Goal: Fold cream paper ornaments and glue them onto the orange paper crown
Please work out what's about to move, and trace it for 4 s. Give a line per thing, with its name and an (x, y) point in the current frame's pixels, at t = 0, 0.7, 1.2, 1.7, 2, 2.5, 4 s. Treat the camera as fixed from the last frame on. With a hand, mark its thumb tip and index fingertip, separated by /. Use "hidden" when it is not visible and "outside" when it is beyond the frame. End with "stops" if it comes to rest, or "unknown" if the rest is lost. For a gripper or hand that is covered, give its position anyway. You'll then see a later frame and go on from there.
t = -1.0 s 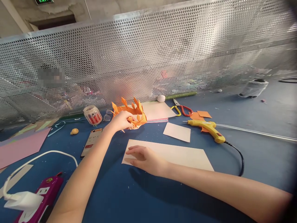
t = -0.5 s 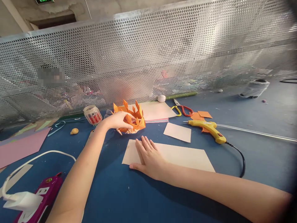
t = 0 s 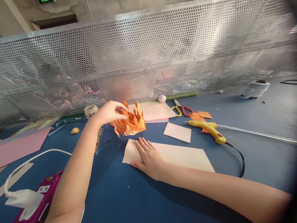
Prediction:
long cream paper sheet: (168, 157) (169, 156) (168, 155) (174, 162) (176, 168) (178, 168) (181, 165)
left hand: (126, 118)/(128, 114) (131, 126)/(129, 122) (127, 121)/(130, 112) (136, 173)/(145, 164) (148, 218)/(145, 177) outside/(148, 182) (139, 186)/(146, 180)
right hand: (132, 162)/(131, 150) (132, 159)/(131, 147) (131, 160)/(129, 150) (143, 171)/(139, 176) outside/(137, 174) (150, 176)/(146, 173) (153, 172)/(165, 185)

